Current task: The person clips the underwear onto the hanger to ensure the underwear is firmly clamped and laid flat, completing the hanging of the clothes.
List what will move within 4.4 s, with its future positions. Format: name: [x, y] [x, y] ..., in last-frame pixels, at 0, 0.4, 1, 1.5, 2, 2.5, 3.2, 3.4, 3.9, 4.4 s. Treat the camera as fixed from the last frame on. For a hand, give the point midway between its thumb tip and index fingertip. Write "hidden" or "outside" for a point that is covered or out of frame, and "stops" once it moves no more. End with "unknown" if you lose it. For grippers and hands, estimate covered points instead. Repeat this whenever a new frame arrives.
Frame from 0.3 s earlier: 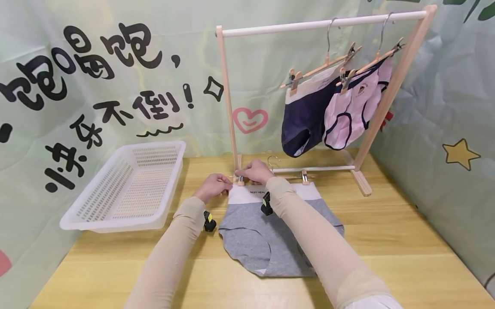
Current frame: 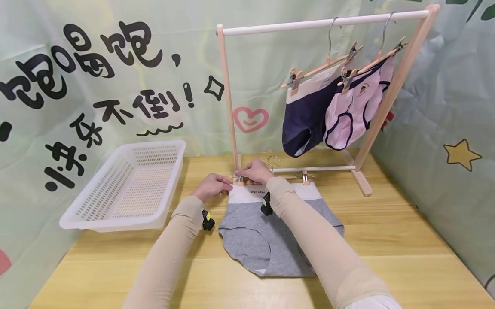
left hand: [236, 188] [235, 188] [235, 187] [235, 186] [232, 186] [232, 187] [228, 182] [241, 182] [278, 179] [297, 176]
right hand: [242, 175] [241, 171] [240, 170] [239, 173] [238, 175] [237, 175] [248, 172] [257, 172] [291, 179] [316, 184]

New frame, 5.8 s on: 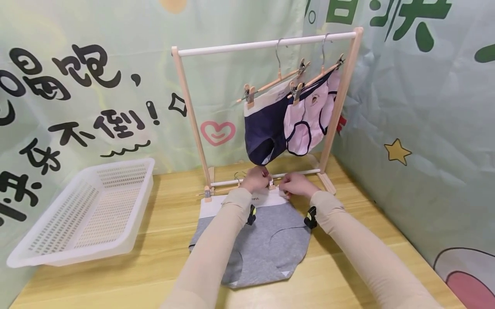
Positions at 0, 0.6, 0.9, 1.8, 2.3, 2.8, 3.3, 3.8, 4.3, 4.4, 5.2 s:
left hand: [274, 178] [272, 172] [272, 173] [273, 171] [274, 174] [269, 177] [247, 179] [226, 184] [214, 190] [214, 192] [212, 195]

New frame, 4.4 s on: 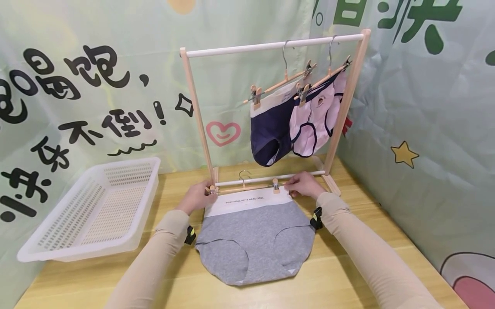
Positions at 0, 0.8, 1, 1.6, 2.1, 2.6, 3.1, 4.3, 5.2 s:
gray underwear with white waistband: [254, 235] [255, 236] [255, 236] [255, 235] [249, 227] [238, 214] [223, 195] [214, 178] [215, 134]
wooden clip hanger: [244, 188] [245, 189] [245, 190] [244, 190] [239, 180] [229, 167] [218, 151] [212, 132] [220, 82]
left hand: [219, 192] [217, 195] [220, 196] [221, 196] [215, 189] [205, 178] [194, 162] [191, 141] [195, 90]
right hand: [290, 188] [290, 190] [290, 189] [307, 170] [345, 132] [346, 117] stops

